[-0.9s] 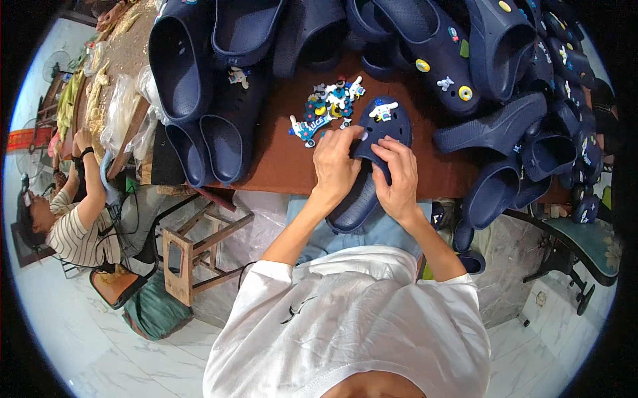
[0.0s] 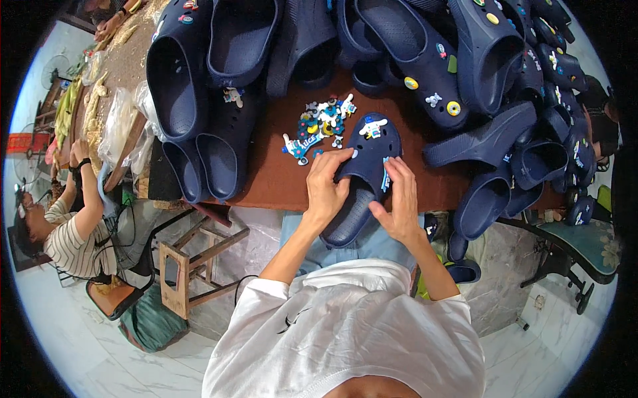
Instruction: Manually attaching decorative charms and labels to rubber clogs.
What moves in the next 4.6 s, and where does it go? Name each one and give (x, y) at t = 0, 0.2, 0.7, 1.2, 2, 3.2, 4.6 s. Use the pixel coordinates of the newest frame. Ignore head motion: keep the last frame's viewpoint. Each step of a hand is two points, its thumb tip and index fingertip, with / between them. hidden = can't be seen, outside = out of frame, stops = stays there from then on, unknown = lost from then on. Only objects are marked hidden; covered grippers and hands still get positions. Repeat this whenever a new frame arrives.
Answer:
small pale blue heart charm: (318, 153) (318, 153) (318, 153) (301, 159) (389, 196) (396, 148) (391, 148)
left hand: (342, 172)/(349, 152) (342, 173)/(347, 151) (319, 194)/(314, 179) (308, 167)/(301, 157) (366, 211)/(363, 204) (387, 186)/(383, 166) (385, 185)/(376, 163)
right hand: (372, 198)/(391, 161) (389, 159)/(392, 138) (382, 137)/(382, 118) (401, 171)/(400, 158) (377, 206)/(380, 192) (395, 153)/(393, 134) (394, 151)/(402, 132)

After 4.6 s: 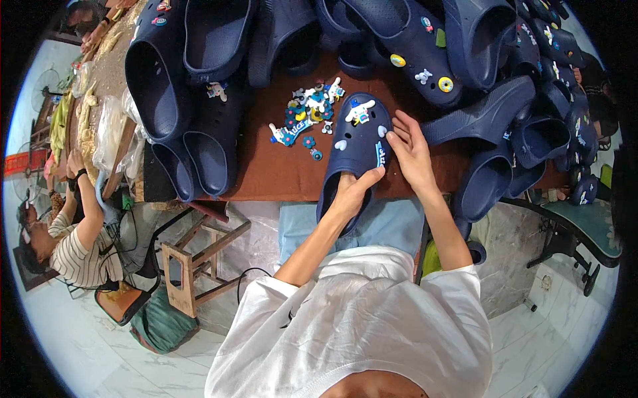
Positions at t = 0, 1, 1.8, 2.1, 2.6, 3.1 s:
navy clog with white cartoon charm and blue label: (356, 154) (353, 158) (353, 135) (404, 116) (531, 100) (540, 68)
small pale blue heart charm: (382, 130) (381, 133) (377, 113) (445, 92) (573, 93) hidden
left hand: (380, 170)/(370, 147) (376, 170)/(372, 153) (339, 173)/(354, 151) (385, 192)/(403, 175) (375, 184)/(383, 176) (419, 159)/(410, 125)
right hand: (387, 134)/(395, 113) (388, 148)/(392, 128) (350, 219)/(370, 187) (394, 197)/(406, 173) (506, 157)/(503, 144) (550, 110)/(532, 106)

